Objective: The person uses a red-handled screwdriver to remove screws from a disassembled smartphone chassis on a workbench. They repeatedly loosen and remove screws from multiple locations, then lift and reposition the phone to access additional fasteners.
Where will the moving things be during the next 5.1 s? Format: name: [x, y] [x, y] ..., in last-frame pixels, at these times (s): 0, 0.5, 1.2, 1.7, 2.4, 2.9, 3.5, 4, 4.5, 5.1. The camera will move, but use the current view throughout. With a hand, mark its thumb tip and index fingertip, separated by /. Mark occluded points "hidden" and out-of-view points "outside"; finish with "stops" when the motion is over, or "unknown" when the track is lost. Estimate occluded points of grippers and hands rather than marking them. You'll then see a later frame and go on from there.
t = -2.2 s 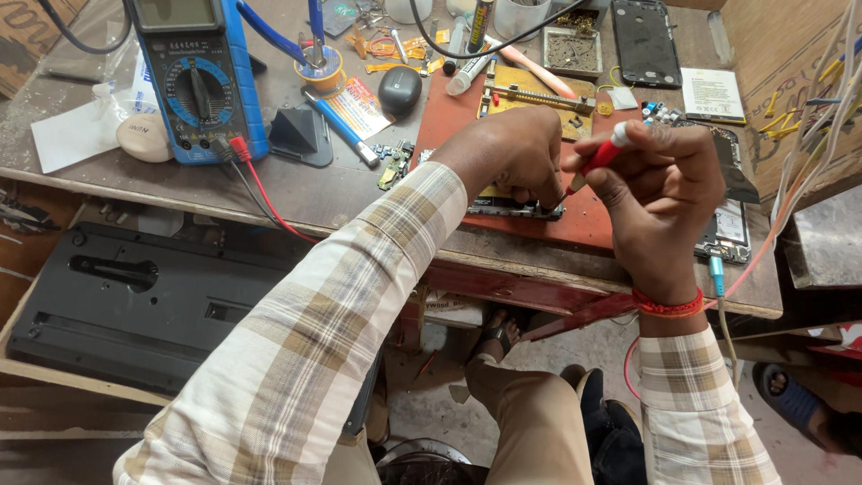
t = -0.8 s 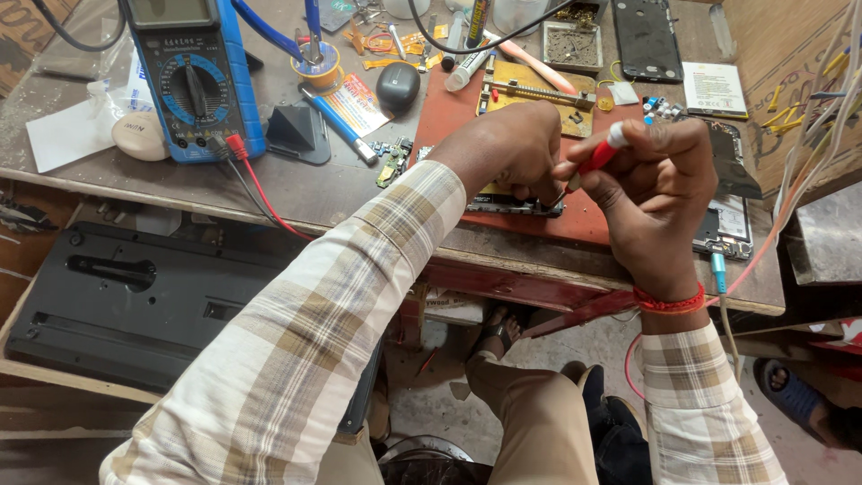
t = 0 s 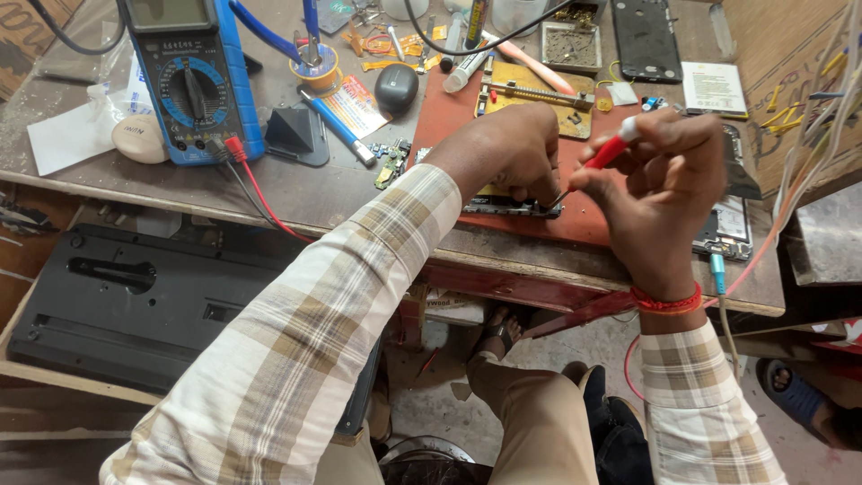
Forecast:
red-handled precision screwdriver with white cap: [598, 160] [563, 171] [674, 145] [672, 146] [675, 146] [673, 148] [670, 150] [667, 150] [665, 152] [634, 169]
left hand: [546, 207]/[538, 192] [544, 188]/[544, 190] [532, 185]/[534, 174] [567, 186]/[563, 194] [539, 180]/[528, 182] [570, 203]/[570, 203] [533, 170]/[534, 162] [531, 166]/[541, 134] [527, 158]/[530, 122] [545, 169]/[543, 105]
right hand: [576, 165]/[645, 143] [549, 183]/[585, 161] [671, 133]/[728, 114] [672, 130]/[729, 112] [674, 128]/[732, 112] [673, 135]/[731, 113] [669, 131]/[722, 115] [665, 133]/[720, 117] [662, 130]/[715, 116] [590, 148]/[633, 130]

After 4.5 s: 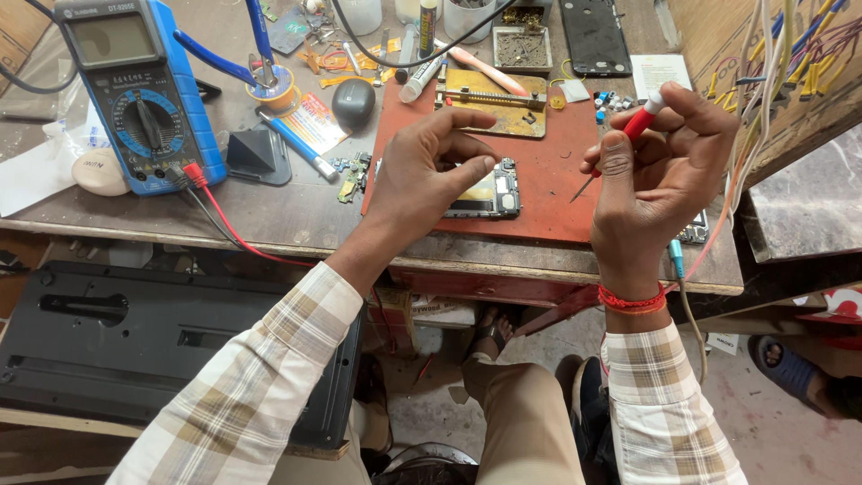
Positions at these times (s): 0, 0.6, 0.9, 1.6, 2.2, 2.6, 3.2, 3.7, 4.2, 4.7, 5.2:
red-handled precision screwdriver with white cap: [620, 144] [592, 163] [574, 177] [571, 189] [584, 170] [568, 175] [573, 178] [598, 122] [566, 133] [568, 130] [557, 134]
left hand: [491, 160]/[491, 125] [509, 169]/[502, 107] [511, 170]/[500, 112] [514, 178]/[500, 110] [484, 170]/[476, 106] [486, 183]/[483, 122] [487, 185]/[481, 123] [488, 215]/[503, 187] [487, 217]/[504, 191] [491, 219]/[504, 192] [494, 218]/[505, 192]
right hand: [615, 123]/[662, 106] [549, 146]/[586, 126] [523, 170]/[560, 141] [525, 176]/[548, 159] [552, 168]/[579, 118] [545, 184]/[555, 126] [542, 182]/[561, 140] [599, 117]/[612, 83] [561, 112]/[601, 91] [565, 115]/[604, 92] [551, 130]/[592, 104]

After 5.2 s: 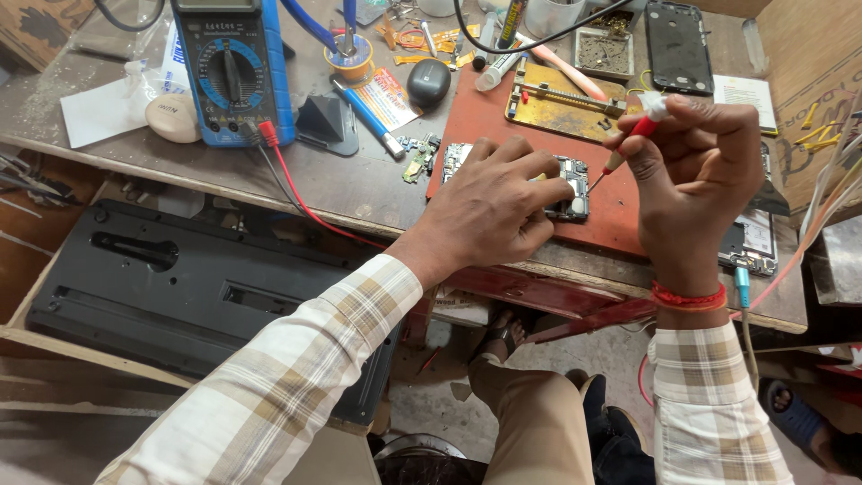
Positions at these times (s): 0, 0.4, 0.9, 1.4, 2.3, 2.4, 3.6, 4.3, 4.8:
red-handled precision screwdriver with white cap: [628, 144] [613, 139] [615, 136] [616, 140] [609, 146] [606, 148] [603, 145] [627, 136] [640, 195]
right hand: [623, 139]/[672, 118] [615, 146]/[641, 99] [617, 141]/[646, 106] [611, 146]/[651, 113] [609, 147]/[645, 120] [588, 140]/[638, 114] [594, 154]/[631, 120] [592, 115]/[665, 98] [605, 207]/[611, 200]

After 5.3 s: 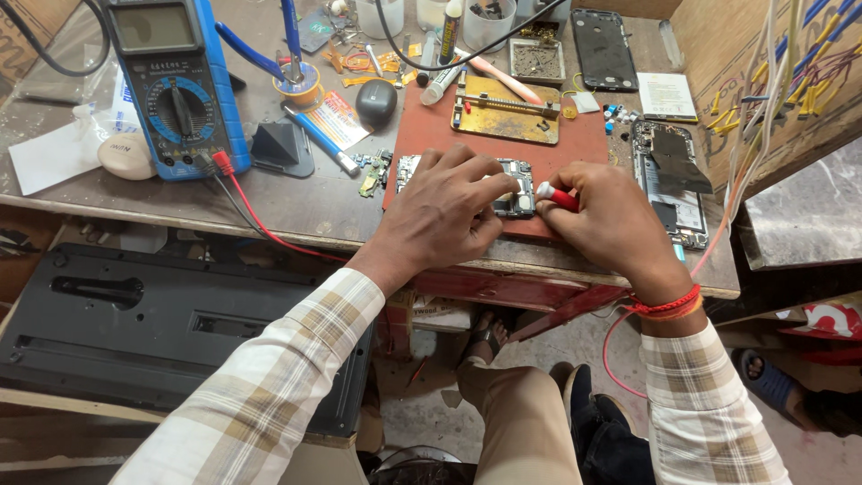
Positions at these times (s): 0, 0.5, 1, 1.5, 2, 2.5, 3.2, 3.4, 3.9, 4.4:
red-handled precision screwdriver with white cap: [567, 201] [572, 195] [584, 190] [596, 184] [597, 196] [584, 194] [560, 174] [542, 168] [532, 171] [545, 163]
left hand: [490, 214]/[511, 189] [486, 212]/[504, 186] [486, 208]/[507, 166] [485, 206]/[507, 165] [487, 207]/[508, 165] [486, 208]/[504, 165] [488, 205]/[507, 161] [488, 205]/[507, 160] [486, 204]/[509, 150] [488, 201]/[508, 145]
right hand: [542, 204]/[554, 194] [546, 211]/[554, 201] [557, 198]/[568, 187] [569, 195]/[581, 183] [571, 206]/[578, 193] [571, 203]/[571, 194] [555, 181]/[561, 172] [542, 176]/[546, 163] [534, 177]/[513, 153] [539, 178]/[541, 162]

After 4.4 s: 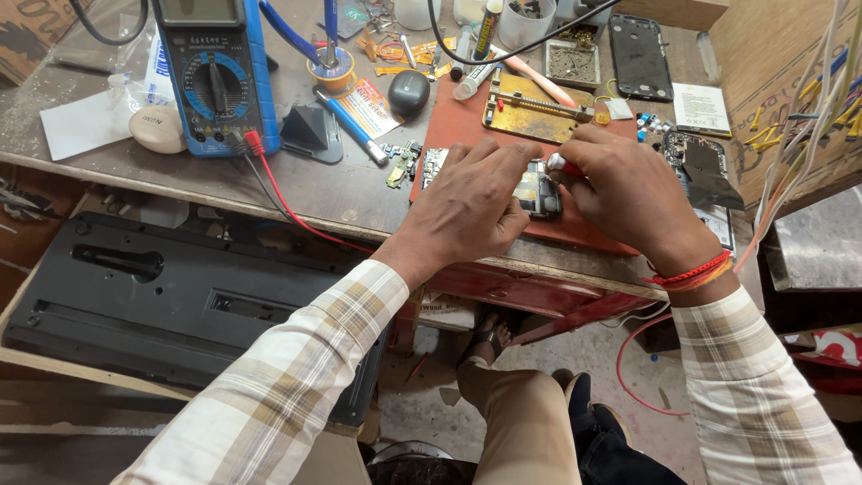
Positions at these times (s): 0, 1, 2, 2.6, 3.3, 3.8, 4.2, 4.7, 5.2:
red-handled precision screwdriver with white cap: [570, 167] [608, 103] [576, 121] [573, 124] stops
left hand: [510, 201]/[536, 146] [513, 206]/[526, 177] [515, 210]/[529, 192] stops
right hand: [562, 181]/[566, 165] [599, 105]/[599, 62] [574, 101]/[607, 77] [564, 109]/[600, 84] [565, 112]/[598, 82] [555, 122]/[601, 92] [557, 118]/[599, 94] [557, 122]/[600, 95] [558, 124]/[601, 103]

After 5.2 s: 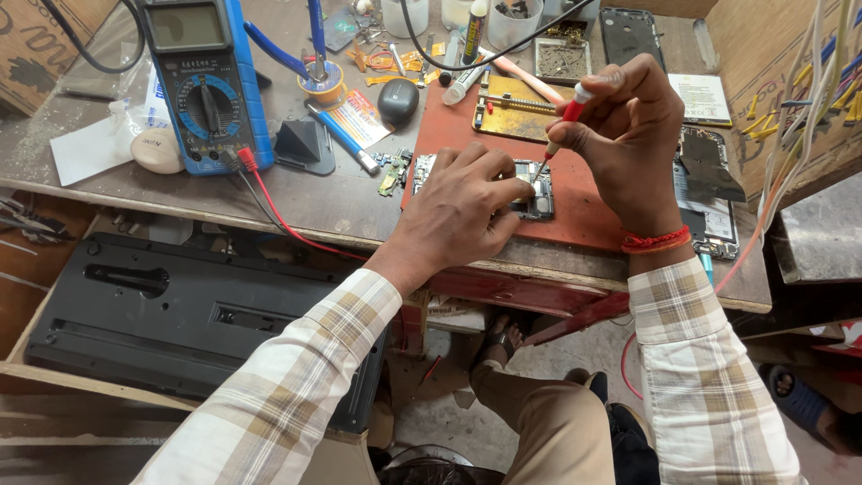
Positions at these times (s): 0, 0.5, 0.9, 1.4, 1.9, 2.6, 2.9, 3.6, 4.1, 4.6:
red-handled precision screwdriver with white cap: [563, 127] [560, 124] [559, 127] [662, 77] [743, 68] [717, 66] [704, 64] [631, 107] stops
left hand: [510, 212]/[523, 196] [509, 211]/[524, 194] [511, 210]/[521, 196] [506, 212]/[521, 191] [499, 214]/[514, 162] [506, 214]/[513, 159] [506, 216]/[514, 154] [509, 227]/[500, 152] [465, 240]/[436, 160] [447, 234]/[443, 207]
right hand: [551, 123]/[594, 100] [550, 120]/[588, 91] [560, 115]/[585, 96] [676, 49]/[716, 36] [765, 63]/[776, 40] outside/[851, 94] [731, 66]/[728, 54] [638, 91]/[654, 75] [640, 88]/[656, 74] [638, 91]/[650, 82]

